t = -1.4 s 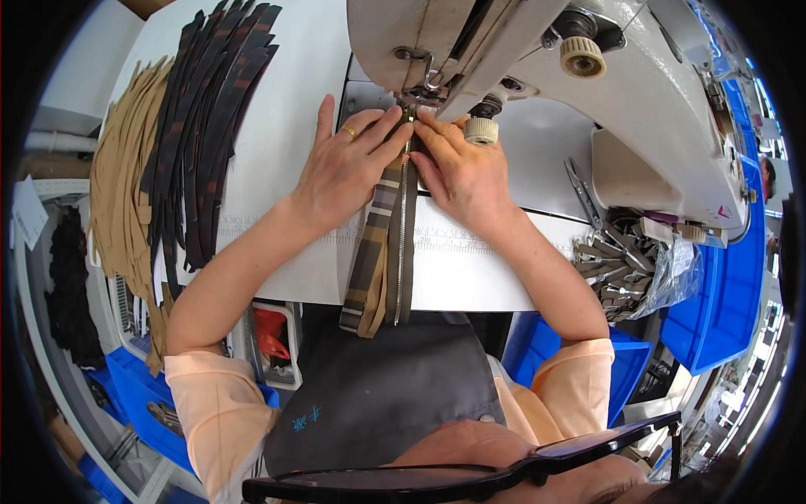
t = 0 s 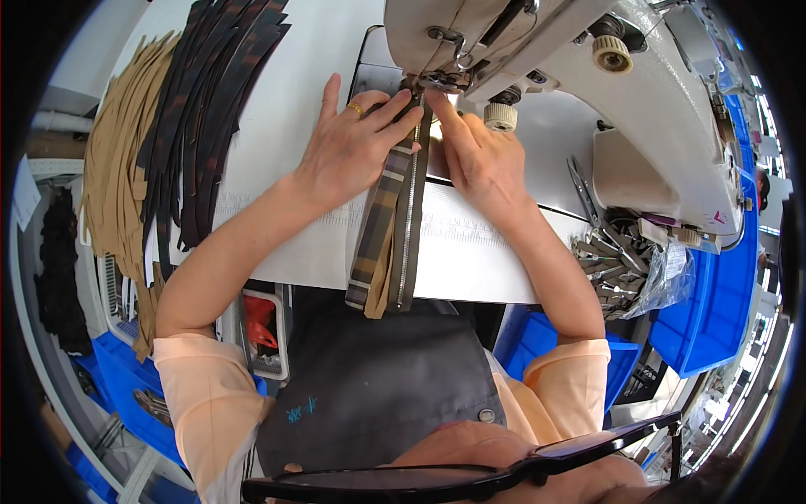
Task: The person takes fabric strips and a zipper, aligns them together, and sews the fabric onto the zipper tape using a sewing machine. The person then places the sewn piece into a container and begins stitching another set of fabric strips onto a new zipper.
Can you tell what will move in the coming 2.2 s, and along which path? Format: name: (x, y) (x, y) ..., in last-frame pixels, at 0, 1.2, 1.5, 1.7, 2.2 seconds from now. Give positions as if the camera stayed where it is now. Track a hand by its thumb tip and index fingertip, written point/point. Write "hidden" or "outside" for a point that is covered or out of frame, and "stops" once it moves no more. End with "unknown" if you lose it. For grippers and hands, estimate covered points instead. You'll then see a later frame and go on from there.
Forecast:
plaid fabric strip: (379, 217) (382, 195) (383, 196) (382, 192) (391, 203)
tan fabric strip: (385, 258) (392, 238) (389, 237) (388, 236) hidden
left hand: (397, 139)/(413, 111) (374, 290)/(389, 275) (371, 293)/(383, 278) (363, 293)/(380, 277) (366, 286)/(381, 277)
right hand: (449, 134)/(430, 97) (412, 306)/(402, 298) (410, 310)/(405, 304) (399, 309)/(398, 304) (398, 315)/(398, 307)

